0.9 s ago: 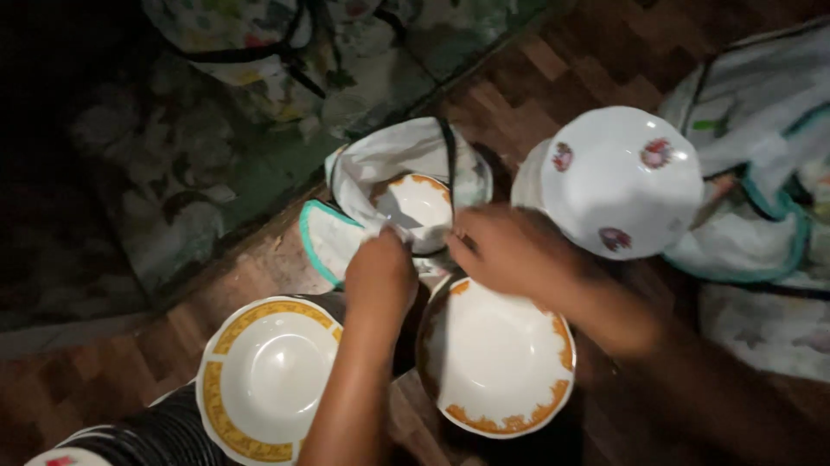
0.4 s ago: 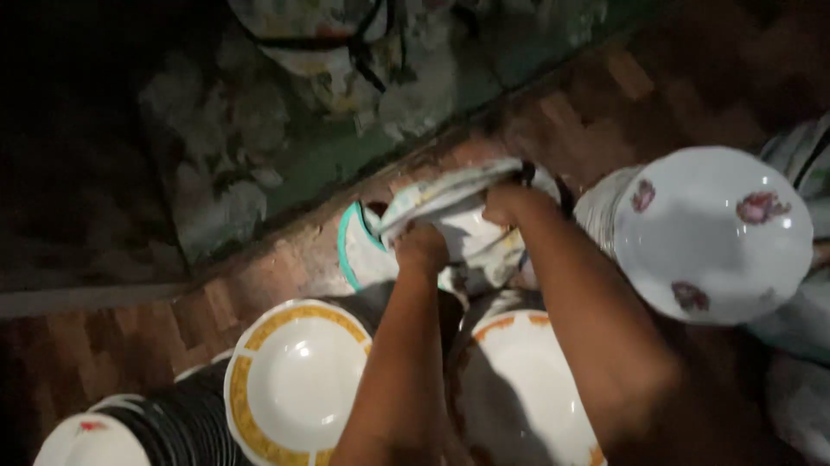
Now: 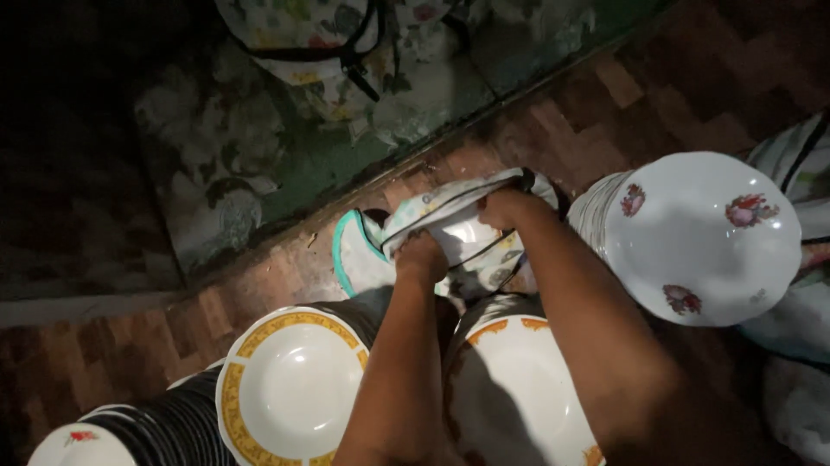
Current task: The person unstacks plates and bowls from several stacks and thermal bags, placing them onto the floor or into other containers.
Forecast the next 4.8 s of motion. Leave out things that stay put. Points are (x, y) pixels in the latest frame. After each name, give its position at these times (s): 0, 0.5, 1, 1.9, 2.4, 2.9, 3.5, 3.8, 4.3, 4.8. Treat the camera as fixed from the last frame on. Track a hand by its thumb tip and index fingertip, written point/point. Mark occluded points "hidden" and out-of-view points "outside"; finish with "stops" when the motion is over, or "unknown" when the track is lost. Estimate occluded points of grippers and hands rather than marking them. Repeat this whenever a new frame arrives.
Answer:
white bowl with orange patterned rim: (462, 233) (420, 216) (582, 307) (554, 400) (537, 412) stops
white bowl with orange patterned rim: hidden hidden hidden (488, 246) (488, 246) (449, 236) (433, 217) (432, 188) (478, 119) (629, 302)
round printed bag with teal-trimmed lid: (464, 230) (464, 230) (464, 230) (464, 230) (464, 230) (464, 230) (464, 230) (464, 209) (456, 188) (444, 247)
left hand: (435, 252)/(424, 236) (446, 232)/(429, 219) (469, 306)/(441, 293) (477, 381)/(467, 389) (485, 273)/(470, 262) (412, 238)/(406, 231) (406, 199)/(410, 186) (394, 169)/(395, 174) (438, 108)/(429, 111) (468, 307)/(453, 318)
right hand: (484, 222)/(496, 218) (465, 224)/(468, 213) (706, 349)/(683, 335) (619, 445)/(619, 432) (554, 308)/(558, 292) (492, 235)/(498, 238) (464, 218)/(461, 212) (468, 177)/(468, 163) (564, 94)/(574, 82) (774, 361)/(758, 362)

